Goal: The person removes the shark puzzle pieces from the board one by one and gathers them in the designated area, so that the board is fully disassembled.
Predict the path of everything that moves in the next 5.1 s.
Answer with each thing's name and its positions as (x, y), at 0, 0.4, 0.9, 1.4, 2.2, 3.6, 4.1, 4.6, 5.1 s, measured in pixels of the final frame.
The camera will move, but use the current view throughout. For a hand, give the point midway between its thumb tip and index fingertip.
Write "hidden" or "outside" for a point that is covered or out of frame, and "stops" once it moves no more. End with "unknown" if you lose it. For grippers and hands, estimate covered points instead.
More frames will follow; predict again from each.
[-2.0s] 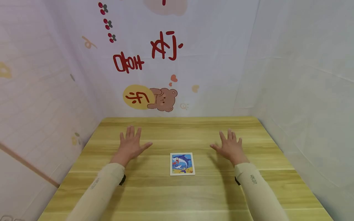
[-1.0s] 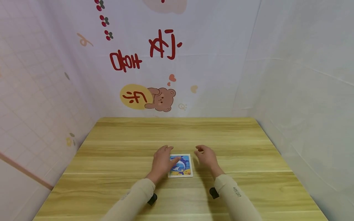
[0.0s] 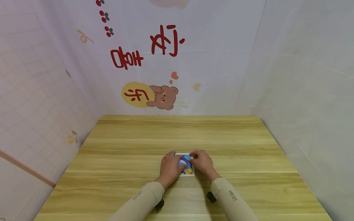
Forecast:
light blue corner puzzle piece: (188, 157) (188, 157) (187, 158) (188, 157) (216, 157) (220, 159) stops
left hand: (184, 163) (184, 162) (183, 163) (184, 163) (184, 163) (184, 164) (176, 162) stops
right hand: (189, 160) (188, 160) (189, 159) (189, 160) (219, 158) (223, 159) (203, 155) (184, 160) (185, 161)

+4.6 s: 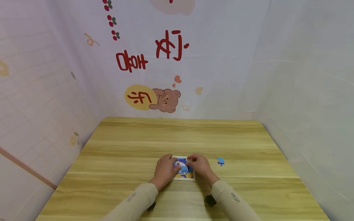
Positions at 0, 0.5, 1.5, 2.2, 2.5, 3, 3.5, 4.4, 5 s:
dark blue shark fin puzzle piece: (183, 161) (184, 160) (184, 159) (196, 157) (205, 159) (213, 159) (212, 160) stops
left hand: (179, 166) (180, 165) (179, 165) (180, 165) (180, 165) (180, 165) (180, 165) (171, 164) (168, 165)
right hand: (187, 163) (187, 164) (184, 161) (197, 160) (207, 160) (215, 161) (214, 163) (193, 159) (174, 163)

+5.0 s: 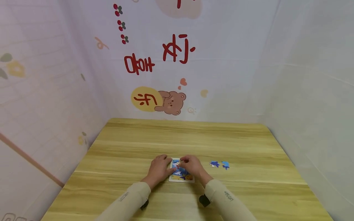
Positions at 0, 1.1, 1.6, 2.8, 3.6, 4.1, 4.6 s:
blue and white shark nose puzzle piece: (175, 162) (175, 161) (178, 160) (200, 163) stops
left hand: (173, 166) (173, 166) (173, 165) (173, 166) (176, 166) (184, 173) (185, 174)
right hand: (179, 164) (177, 162) (179, 161) (202, 165) (197, 165) (191, 172) (191, 171)

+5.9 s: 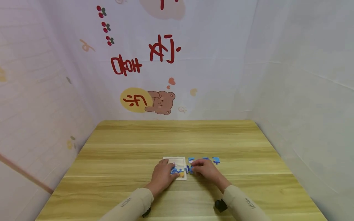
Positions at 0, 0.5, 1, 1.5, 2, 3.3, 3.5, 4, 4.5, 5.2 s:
blue striped edge puzzle piece: (190, 169) (214, 172) (218, 172) stops
blue and white center puzzle piece: (175, 170) (175, 170) (175, 170) (175, 170) (175, 170) (173, 167) (173, 167) (178, 167) (191, 166) (205, 169)
left hand: (176, 172) (176, 172) (176, 171) (176, 171) (168, 169) (170, 172) stops
right hand: (192, 169) (217, 172) (222, 171) (219, 165) (191, 165) (175, 168) (175, 168) (180, 166) (193, 167) (207, 170)

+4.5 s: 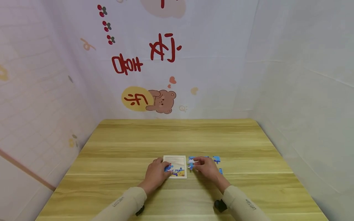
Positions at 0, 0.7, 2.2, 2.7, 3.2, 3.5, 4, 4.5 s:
blue and white center puzzle piece: (191, 165) (205, 168) stops
blue and red shark mouth puzzle piece: (169, 168) (169, 168) (167, 167) (166, 167) (166, 167) (169, 165) (182, 166) (192, 169)
left hand: (170, 170) (170, 170) (162, 169) stops
right hand: (194, 166) (207, 169) (169, 169) (168, 169) (167, 167) (169, 166) (183, 166) (192, 171)

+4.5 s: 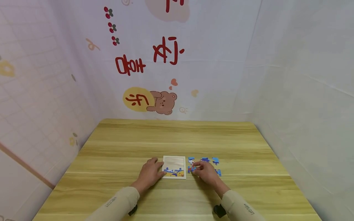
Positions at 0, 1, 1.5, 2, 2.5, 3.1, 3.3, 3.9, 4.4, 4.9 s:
yellow and blue corner puzzle piece: (181, 173) (181, 173) (181, 173) (181, 173) (180, 172) (181, 171) (184, 172) (209, 179) (218, 182) (219, 182)
right hand: (193, 171) (190, 171) (182, 173) (180, 173) (179, 173) (181, 173) (184, 175) (210, 182) (220, 185) (220, 185)

